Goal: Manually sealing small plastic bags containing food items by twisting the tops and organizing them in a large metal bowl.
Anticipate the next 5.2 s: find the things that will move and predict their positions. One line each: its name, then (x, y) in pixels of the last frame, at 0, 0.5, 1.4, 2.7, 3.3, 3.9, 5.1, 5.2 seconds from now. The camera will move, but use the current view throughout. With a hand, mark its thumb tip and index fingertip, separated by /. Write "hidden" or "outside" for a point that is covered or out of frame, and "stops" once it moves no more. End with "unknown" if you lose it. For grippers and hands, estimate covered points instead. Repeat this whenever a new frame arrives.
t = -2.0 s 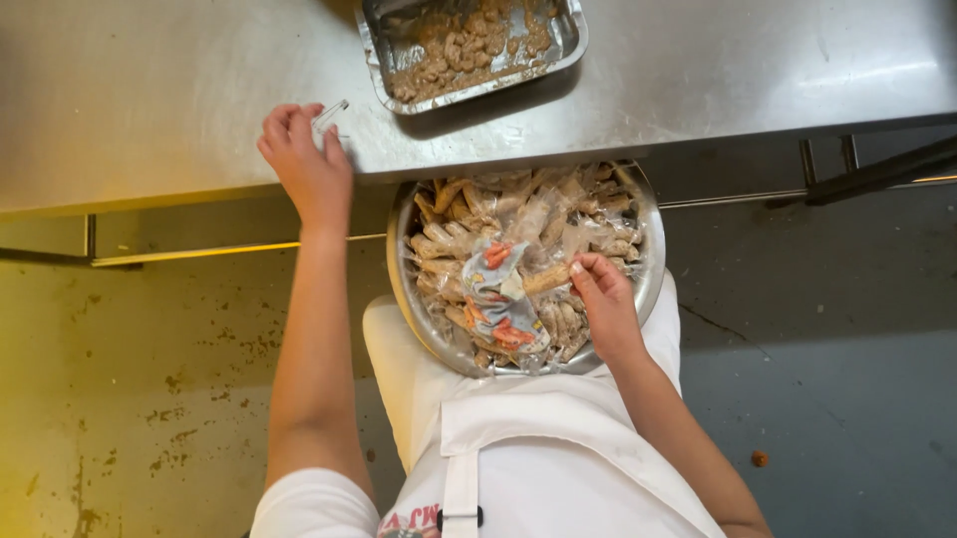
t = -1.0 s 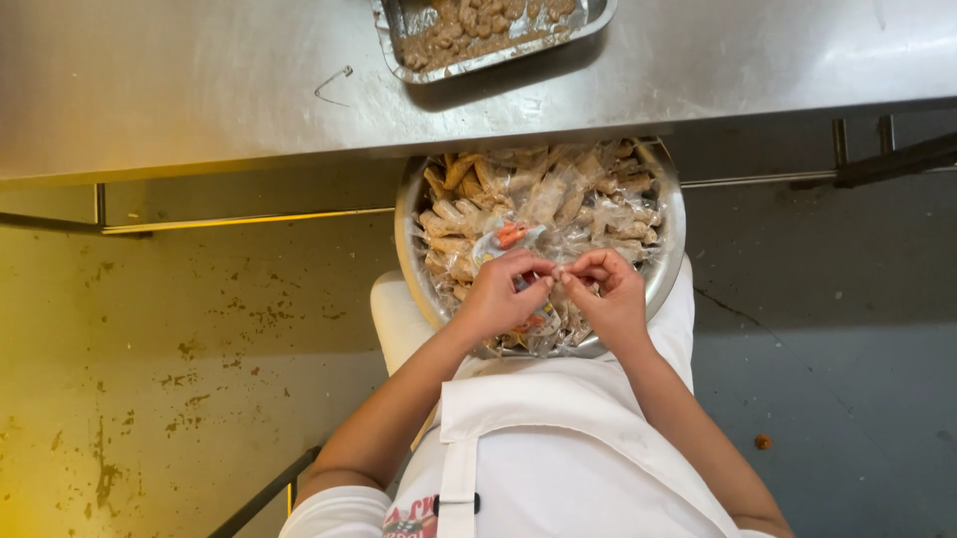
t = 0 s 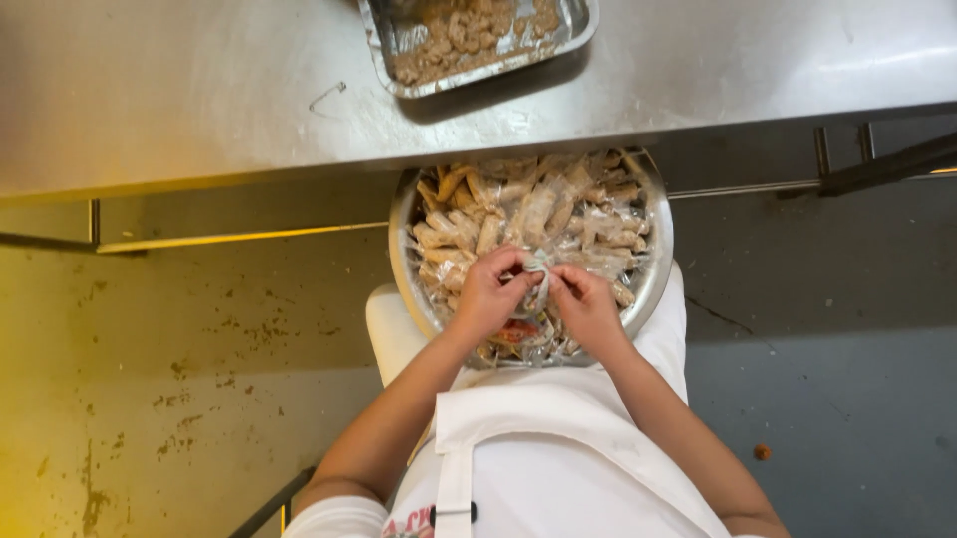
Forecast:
small plastic-wrapped sausage: (546, 287) (578, 263) hidden hidden hidden hidden hidden hidden
small plastic-wrapped sausage: hidden hidden (569, 159) (550, 276) (599, 278) (524, 290) (546, 288) (552, 293)
left hand: (542, 270)/(537, 264) (528, 254)/(531, 201) (529, 175)/(550, 142) (545, 283)/(541, 274) (438, 129)/(429, 72) (517, 245)/(529, 255) (545, 292)/(547, 289) (550, 286)/(552, 282)
right hand: (547, 273)/(540, 272) (598, 243)/(588, 237) (644, 210)/(639, 206) (550, 282)/(553, 288) (600, 269)/(586, 272) (540, 256)/(538, 255) (559, 287)/(546, 279) (554, 289)/(543, 287)

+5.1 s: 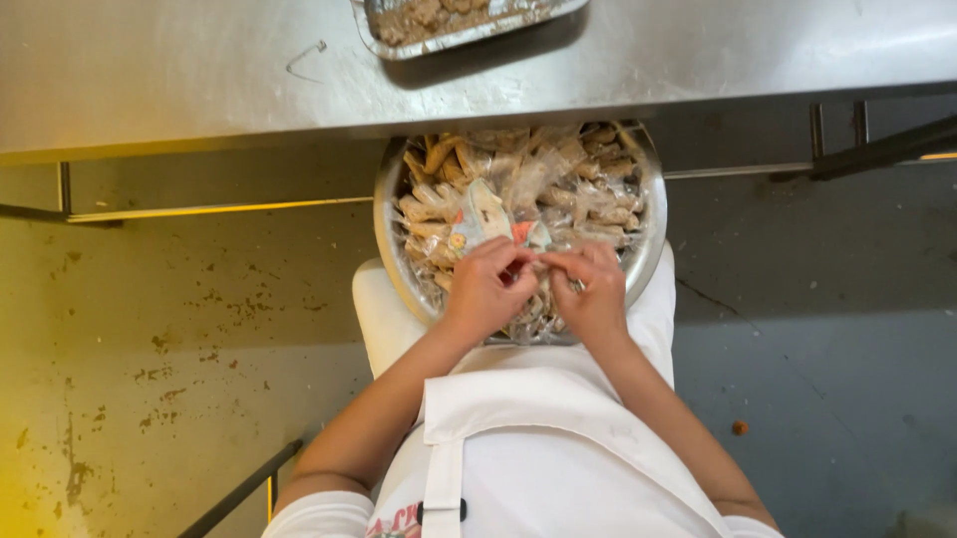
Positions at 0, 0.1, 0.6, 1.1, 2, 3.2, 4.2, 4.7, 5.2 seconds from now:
blue and orange patterned cloth: (490, 247) (490, 247) (535, 286) (522, 296) (495, 300) stops
small plastic-wrapped sausage: (535, 269) (540, 274) (547, 266) (551, 290) hidden hidden hidden hidden hidden
small plastic-wrapped sausage: hidden hidden hidden hidden hidden (445, 155) (520, 281) (529, 266) (565, 258)
left hand: (534, 273)/(536, 269) (539, 267)/(541, 263) (545, 278)/(541, 238) (521, 249)/(529, 238) (551, 247)/(549, 233) (457, 190)/(449, 183) (494, 184)/(503, 197) (514, 257)/(529, 231) (520, 225)/(520, 213)
right hand: (549, 268)/(535, 260) (543, 270)/(531, 268) (558, 260)/(550, 256) (558, 282)/(550, 281) (591, 256)/(586, 236) (585, 253)/(576, 241) (523, 249)/(508, 251) (521, 247)/(510, 250) (562, 265)/(561, 282)

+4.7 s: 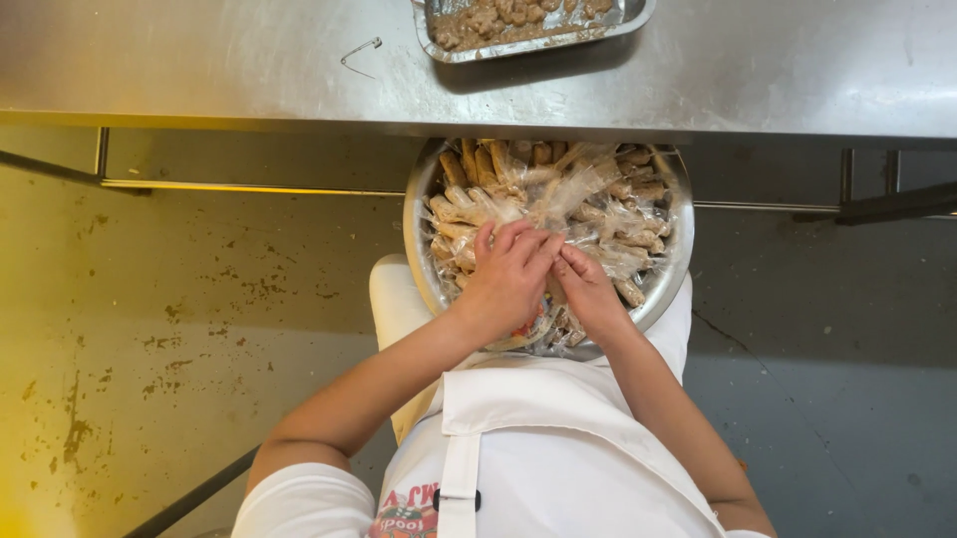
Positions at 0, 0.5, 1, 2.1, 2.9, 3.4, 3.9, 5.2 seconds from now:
blue and orange patterned cloth: (519, 318) (519, 318) (519, 318) (519, 318) (519, 318) (546, 306) (546, 286) (535, 302)
small plastic-wrapped sausage: (555, 278) (592, 274) (620, 256) (554, 270) (556, 287) (564, 283) (595, 300) hidden
left hand: (543, 267)/(560, 244) (551, 237)/(552, 225) (479, 149)/(486, 91) (553, 263)/(552, 259) (566, 239)/(566, 234) (564, 287)/(562, 255) (548, 251)/(546, 204) (531, 172)/(538, 187)
right hand: (548, 259)/(536, 260) (589, 281)/(586, 297) (618, 252)/(608, 260) (563, 257)/(562, 249) (576, 262)/(564, 263) (568, 277)/(560, 283) (602, 277)/(591, 277) (571, 260)/(557, 263)

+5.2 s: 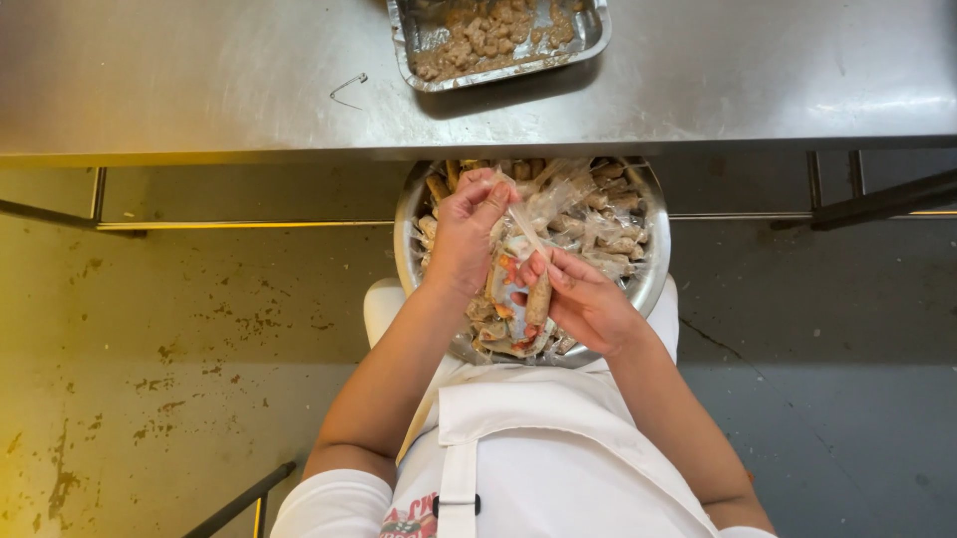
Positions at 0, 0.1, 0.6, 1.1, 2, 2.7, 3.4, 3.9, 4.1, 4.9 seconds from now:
small plastic-wrapped sausage: (538, 299) (538, 298) (558, 297) (603, 298) (551, 226) (546, 263) (564, 247) (567, 264) (568, 258) (538, 283)
left hand: (508, 184)/(517, 197) (502, 184)/(507, 190) (547, 287)/(560, 258) (580, 274)/(575, 267) (560, 264)/(569, 279) (371, 153)/(352, 112) (562, 235)/(553, 238) (343, 58)/(347, 53) (416, 121)/(415, 107) (542, 281)/(539, 275)
right hand: (552, 264)/(539, 269) (547, 269)/(534, 275) (553, 278)/(541, 276) (604, 292)/(595, 302) (583, 227)/(576, 232) (577, 245)/(569, 246) (577, 235)/(578, 237) (601, 256)/(596, 256) (595, 261)/(593, 256) (544, 281)/(552, 269)

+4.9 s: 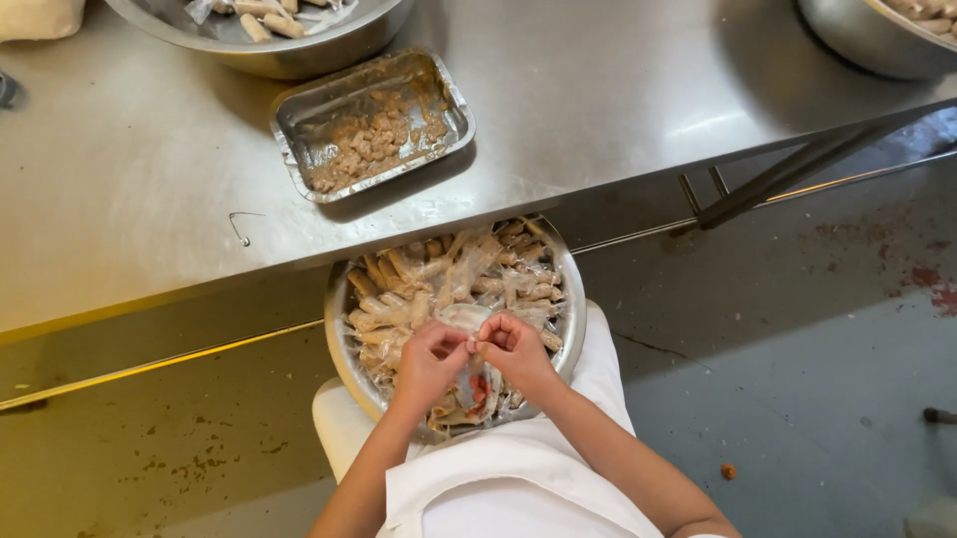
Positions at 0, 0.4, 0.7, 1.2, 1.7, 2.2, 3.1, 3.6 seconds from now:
blue and orange patterned cloth: (473, 368) (473, 368) (473, 368) (467, 376) (453, 366) stops
small plastic-wrapped sausage: (470, 351) (467, 361) (475, 357) (476, 350) (503, 346) hidden hidden hidden
left hand: (472, 348)/(469, 343) (469, 356)/(471, 349) (472, 352)/(473, 348) (474, 346)/(465, 330) (469, 331)/(453, 285) (365, 182)/(361, 144) (430, 308)/(431, 298) (427, 311)/(430, 300)
right hand: (475, 347)/(479, 334) (471, 356)/(466, 353) (477, 356)/(472, 357) (482, 345)/(474, 342) (514, 325)/(500, 323) (548, 330)/(531, 318) (534, 327)/(524, 324) (534, 327)/(524, 325)

